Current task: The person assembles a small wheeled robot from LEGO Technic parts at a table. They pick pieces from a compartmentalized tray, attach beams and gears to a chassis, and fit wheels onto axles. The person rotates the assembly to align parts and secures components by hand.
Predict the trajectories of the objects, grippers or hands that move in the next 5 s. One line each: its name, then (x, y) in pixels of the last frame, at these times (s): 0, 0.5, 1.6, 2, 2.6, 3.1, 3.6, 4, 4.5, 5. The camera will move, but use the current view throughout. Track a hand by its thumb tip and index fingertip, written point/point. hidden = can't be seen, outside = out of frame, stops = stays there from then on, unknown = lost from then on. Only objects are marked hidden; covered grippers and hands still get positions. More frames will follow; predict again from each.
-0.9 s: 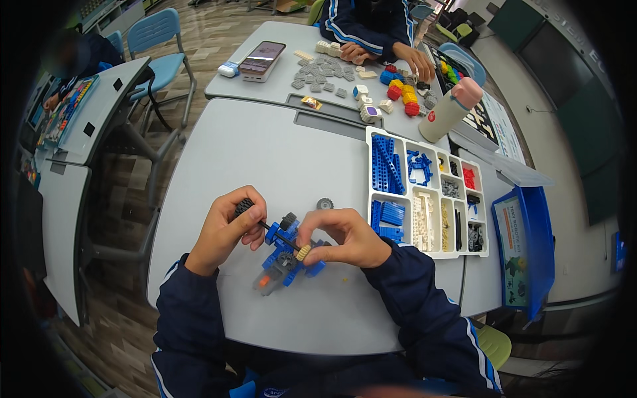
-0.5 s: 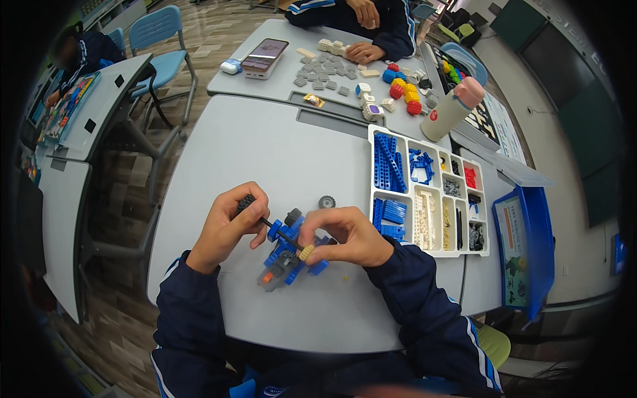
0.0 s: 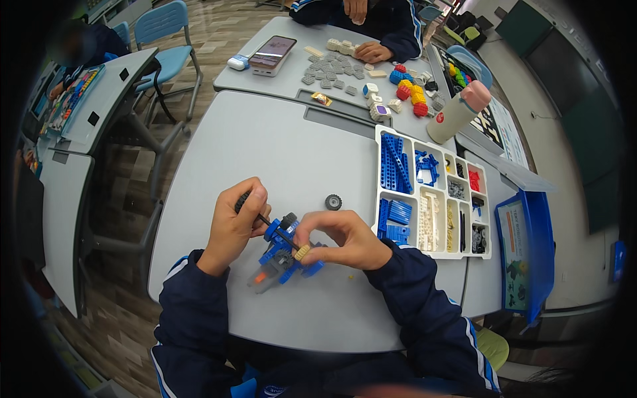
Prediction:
blue LEGO robot chassis: (285, 253) (277, 256) (273, 250) (283, 255) (300, 265) (292, 264) stops
black axle with dark gear: (265, 221) (257, 225) (231, 219) (246, 216) (251, 203) (200, 138) (328, 323) (356, 311) (365, 303) (367, 306)
small tan gear: (302, 253) (296, 258) (328, 234) (322, 222) hidden hidden (323, 239) stops
left hand: (262, 183)/(252, 211) (252, 184)/(236, 213) (209, 165)/(207, 202) (228, 167)/(226, 201) (207, 163)/(226, 190) (179, 157)/(185, 152) (325, 350)/(317, 347) (344, 342)/(350, 327) unknown
right hand: (303, 261)/(298, 248) (299, 265)/(292, 253) (327, 241)/(319, 230) (330, 228)/(327, 218) (296, 298)/(275, 242) (295, 299)/(288, 251) (355, 355)/(341, 318) (350, 314)/(349, 305) (364, 307)/(365, 298) (362, 314)/(363, 303)

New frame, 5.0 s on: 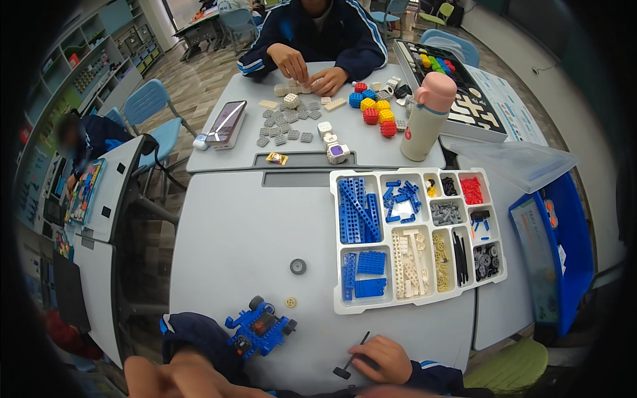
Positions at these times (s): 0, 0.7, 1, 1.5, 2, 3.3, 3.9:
black axle with dark gear: (352, 356) (357, 355) (359, 354) (360, 353) (361, 354) (360, 346) (352, 331)
right hand: (353, 362)/(351, 352) (356, 359)/(356, 351) (357, 360)/(357, 352) (358, 360)/(359, 351) (359, 361)/(360, 351) (360, 356)/(357, 341) (382, 341)/(379, 330)

